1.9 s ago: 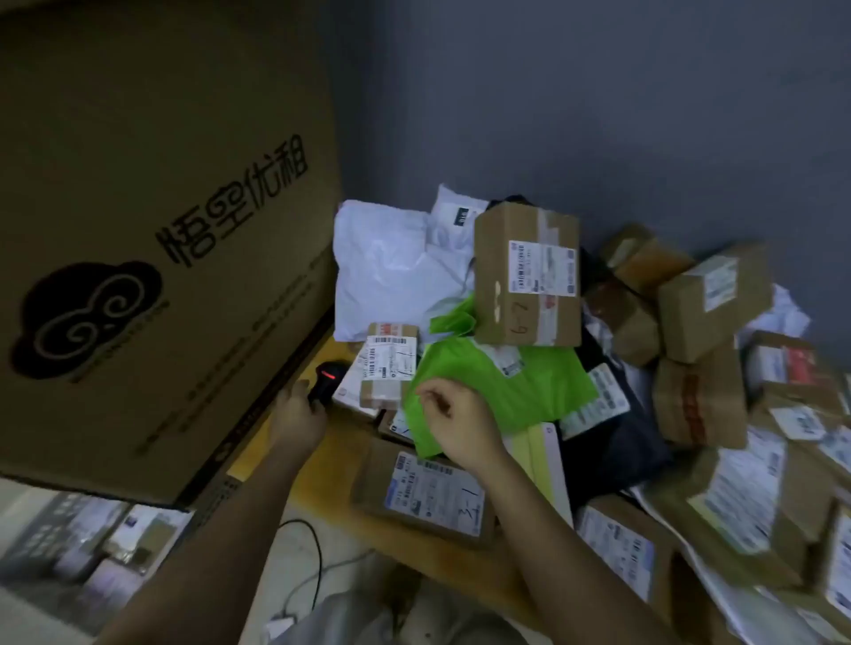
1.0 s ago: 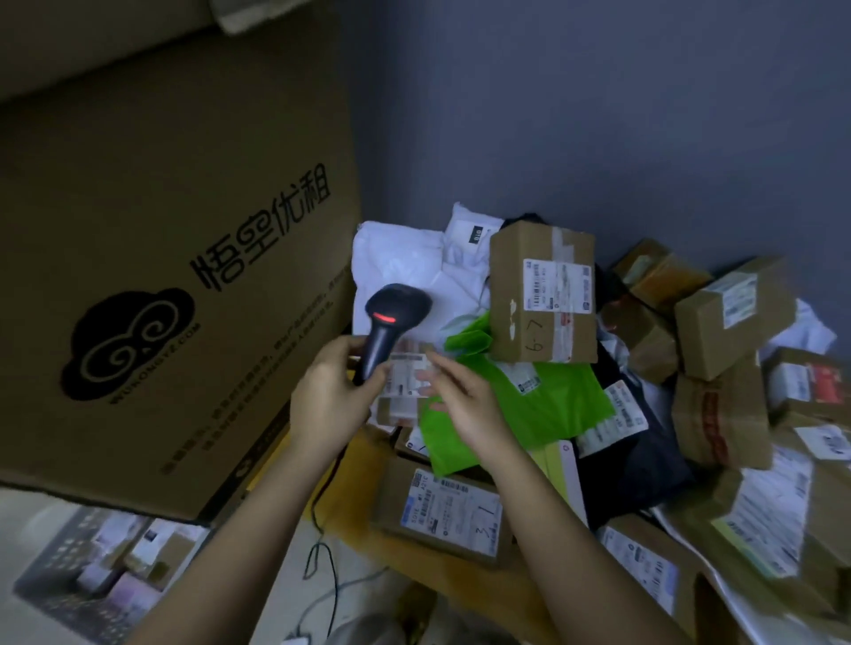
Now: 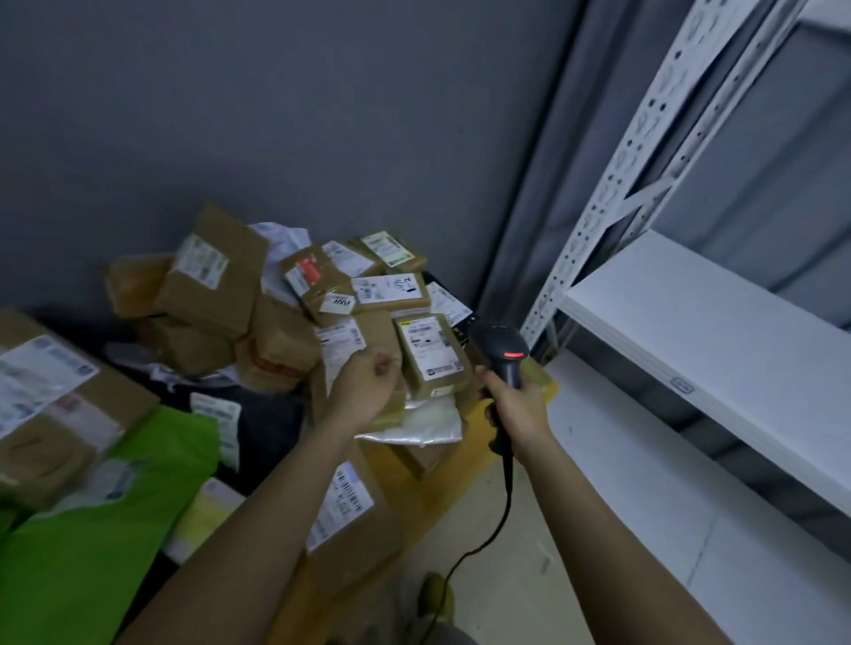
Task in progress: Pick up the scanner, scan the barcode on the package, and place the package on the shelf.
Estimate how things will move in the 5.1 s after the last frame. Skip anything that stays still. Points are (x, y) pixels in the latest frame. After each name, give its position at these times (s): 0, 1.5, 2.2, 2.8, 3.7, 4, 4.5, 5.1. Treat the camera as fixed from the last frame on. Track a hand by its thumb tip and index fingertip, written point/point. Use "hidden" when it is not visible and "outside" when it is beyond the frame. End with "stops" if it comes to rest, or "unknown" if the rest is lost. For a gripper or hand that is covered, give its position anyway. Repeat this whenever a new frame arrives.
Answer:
black handheld barcode scanner: (504, 366) (472, 247) (388, 266) (449, 271) (764, 333) (806, 312) (747, 289) (642, 248)
small cardboard box with yellow-cornered white label: (431, 352) (388, 260) (294, 244) (344, 246) (673, 290) (686, 295) (702, 271) (665, 286)
left hand: (395, 360)/(394, 357) (380, 266)/(336, 234) (285, 253)/(233, 223) (325, 251)/(294, 227) (664, 288)/(631, 283) (681, 290)/(650, 291) (725, 300)/(733, 300) (642, 279)/(637, 272)
right hand: (481, 373)/(485, 385) (441, 259)/(450, 264) (348, 296)/(366, 304) (408, 290)/(417, 298) (746, 332)/(740, 332) (787, 313)/(780, 312) (732, 288)/(722, 285) (659, 318)/(661, 299)

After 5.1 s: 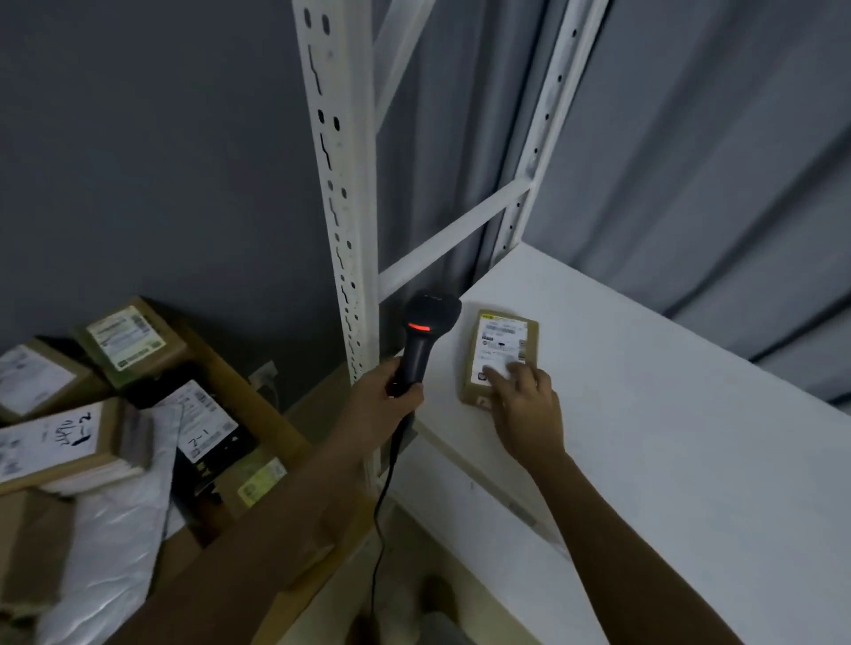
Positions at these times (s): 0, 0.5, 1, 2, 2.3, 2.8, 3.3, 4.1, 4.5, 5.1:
black handheld barcode scanner: (423, 334) (446, 276) (420, 313) (238, 485) (338, 481) (363, 495) (303, 459) (234, 342) (167, 409) (183, 431)
small cardboard box with yellow-cornered white label: (500, 356) (538, 275) (534, 266) stops
long cardboard box with yellow-green tape: (259, 489) (259, 489) (259, 489) (259, 489) (277, 512) (290, 525) (230, 492) (135, 409) (41, 379) (90, 372)
left hand: (420, 389)/(421, 370) (453, 324)/(444, 327) (427, 366)/(424, 349) (249, 550)/(256, 515) (298, 493)/(225, 480) (278, 518)/(238, 489) (179, 480)/(159, 461) (34, 450)/(68, 435) outside (30, 412)/(19, 396)
right hand: (491, 409)/(493, 379) (528, 298)/(526, 272) (484, 319)/(477, 307) (219, 500)/(219, 490) (320, 502)/(321, 498) (337, 513)/(351, 507) (275, 495)/(285, 467) (184, 377)/(227, 342) (119, 460)/(156, 437) (139, 482)/(170, 471)

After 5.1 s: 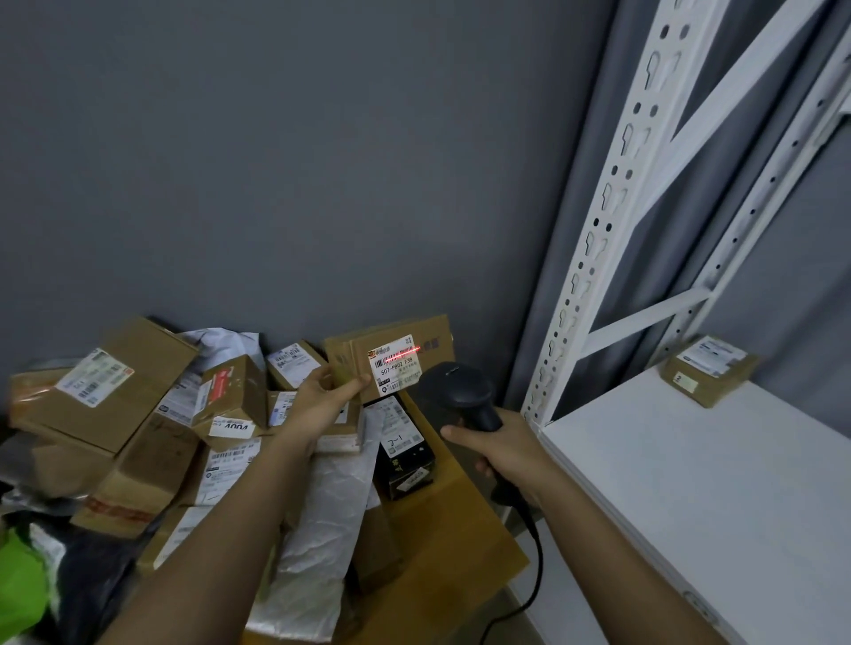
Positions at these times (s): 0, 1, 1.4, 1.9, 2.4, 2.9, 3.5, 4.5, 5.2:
black handheld barcode scanner: (471, 403) (831, 530) (785, 453) (680, 395) (697, 378) (683, 375) (506, 411) (422, 417) (420, 439)
long cardboard box with yellow-green tape: (391, 359) (710, 476) (722, 447) (697, 459) (780, 437) (757, 404) (754, 414) stops
cardboard box with label marked 2490 1-2: (332, 423) (332, 423) (332, 423) (332, 423) (332, 423) (332, 423) (332, 423) (315, 420) (357, 460)
left hand: (368, 372)/(350, 364) (662, 426)/(643, 438) (719, 425)/(726, 423) (689, 415)/(687, 413) (706, 396)/(699, 397) (692, 394)/(688, 391) (521, 426)/(526, 421) (339, 441)/(340, 382) (360, 482)/(364, 419)
right hand: (441, 428)/(453, 430) (786, 517)/(794, 533) (772, 470)/(759, 460) (726, 491)/(710, 440) (757, 439)/(807, 429) (754, 419)/(777, 390) (520, 449)/(506, 423) (412, 445)/(413, 438) (394, 459)/(403, 454)

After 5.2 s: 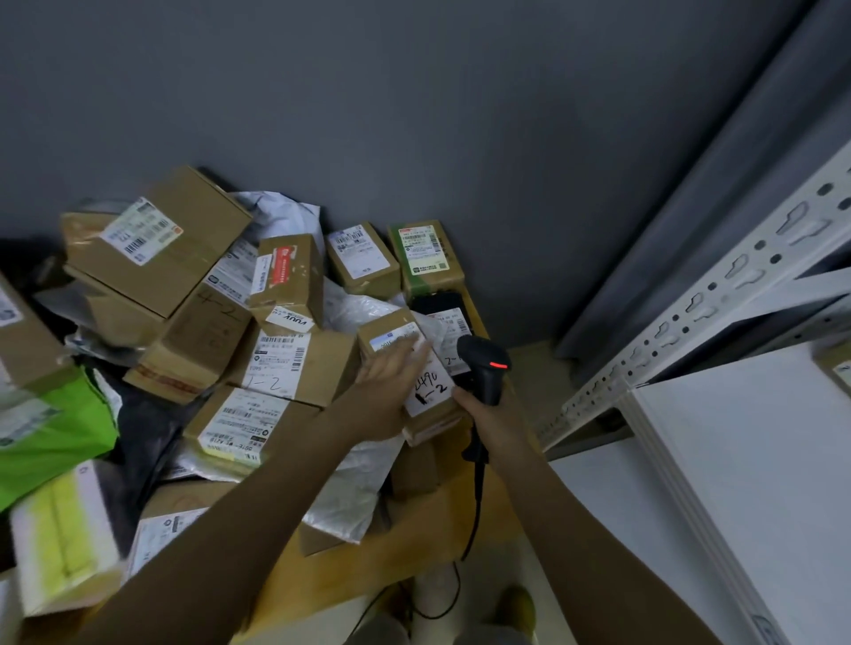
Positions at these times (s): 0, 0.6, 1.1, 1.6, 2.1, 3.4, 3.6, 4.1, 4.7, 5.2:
black handheld barcode scanner: (487, 372) (488, 381) (487, 370) (497, 369) (562, 376) outside outside outside (677, 430) (453, 415)
cardboard box with label marked 2490 1-2: (411, 374) (416, 372) (397, 297) (404, 286) (444, 310) (750, 412) (767, 384) (796, 372) (787, 374) (787, 374)
left hand: (411, 404)/(426, 337) (420, 395)/(397, 385) (400, 335)/(355, 298) (405, 323)/(359, 282) (441, 339)/(407, 305) (805, 475)/(803, 404) (812, 428)/(815, 370) (847, 404)/(843, 352) (549, 359)/(555, 353) (287, 400)/(282, 383)
right hand: (452, 389)/(463, 383) (458, 408)/(469, 393) (457, 399)/(474, 395) (465, 396)/(491, 416) (517, 390)/(529, 405) outside outside outside (637, 443)/(642, 463) (423, 441)/(427, 451)

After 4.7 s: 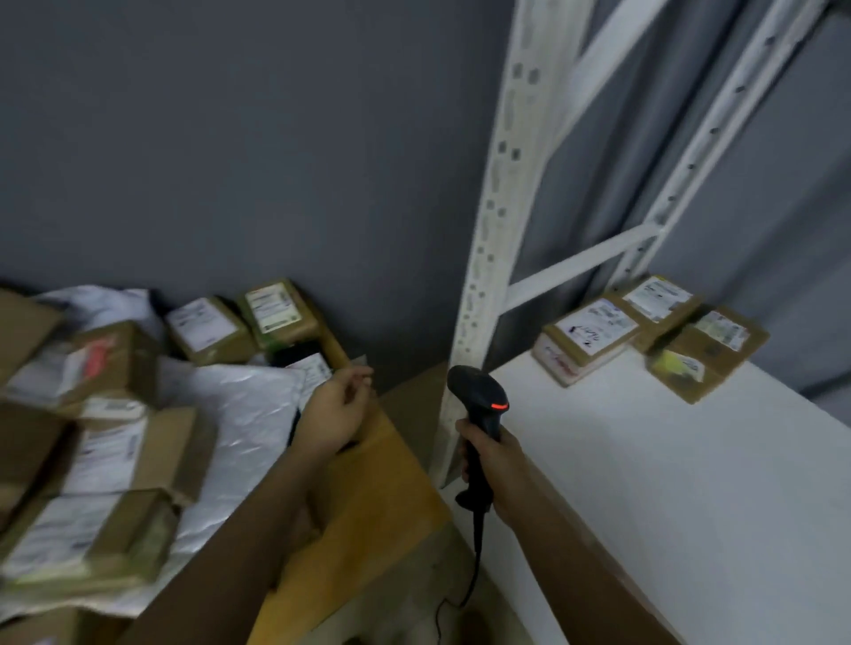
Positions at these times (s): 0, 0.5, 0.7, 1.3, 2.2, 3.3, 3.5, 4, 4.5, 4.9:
black handheld barcode scanner: (481, 408) (294, 453) (235, 462) (198, 462) (195, 441) (525, 440) (663, 496) (791, 539) (782, 486) (601, 429)
small taped cardboard box with wide white label: (86, 539) (105, 537) (139, 525) (161, 505) (171, 383) (435, 416) (545, 434) (628, 403) (643, 373) (640, 381)
left hand: (367, 378)/(374, 371) (108, 491)/(106, 476) (65, 528)/(11, 531) (35, 520)/(29, 534) (104, 422)/(41, 398) (372, 414)/(364, 384) (517, 420)/(497, 386) (636, 444)/(597, 396) (663, 413)/(641, 366) (512, 421)/(513, 414)
right hand: (455, 429)/(460, 445) (270, 488)/(274, 496) (216, 499)/(223, 504) (171, 491)/(173, 493) (168, 488)/(188, 477) (484, 437)/(481, 449) (622, 478)/(613, 491) (748, 523)/(736, 533) (743, 478)/(733, 485) (573, 439)/(572, 446)

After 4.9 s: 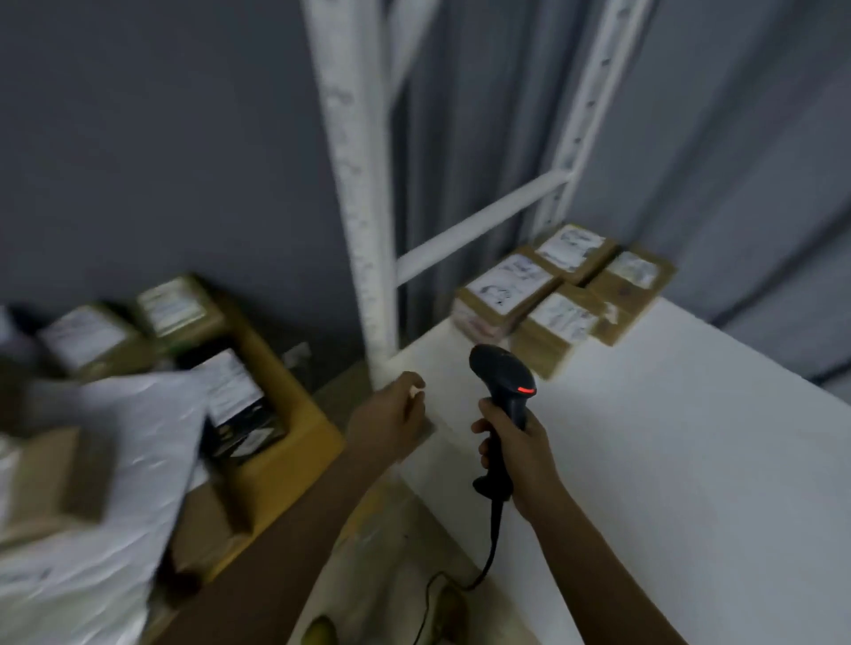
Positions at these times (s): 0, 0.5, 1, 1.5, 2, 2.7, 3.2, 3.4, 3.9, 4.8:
black handheld barcode scanner: (507, 390) (194, 461) (67, 453) (186, 431) (66, 448) (98, 446) (440, 447) (571, 486) (764, 484) (768, 442)
wide cardboard box with label marked 1-2: (51, 481) (51, 481) (29, 486) (114, 476) (23, 435) (22, 435) (306, 444) (429, 419) (667, 429) (733, 317)
left hand: (421, 394)/(423, 386) (31, 551)/(8, 546) outside outside/(18, 511) outside outside (261, 431)/(255, 390) (388, 408)/(380, 371) (633, 465)/(599, 423) (685, 351)/(705, 319)
right hand: (480, 404)/(480, 411) (172, 502)/(180, 508) (46, 489)/(56, 484) (154, 469)/(175, 440) (41, 500)/(63, 479) (70, 497)/(97, 498) (394, 451)/(414, 457) (518, 470)/(535, 483) (702, 467)/(722, 477) (719, 436)/(725, 439)

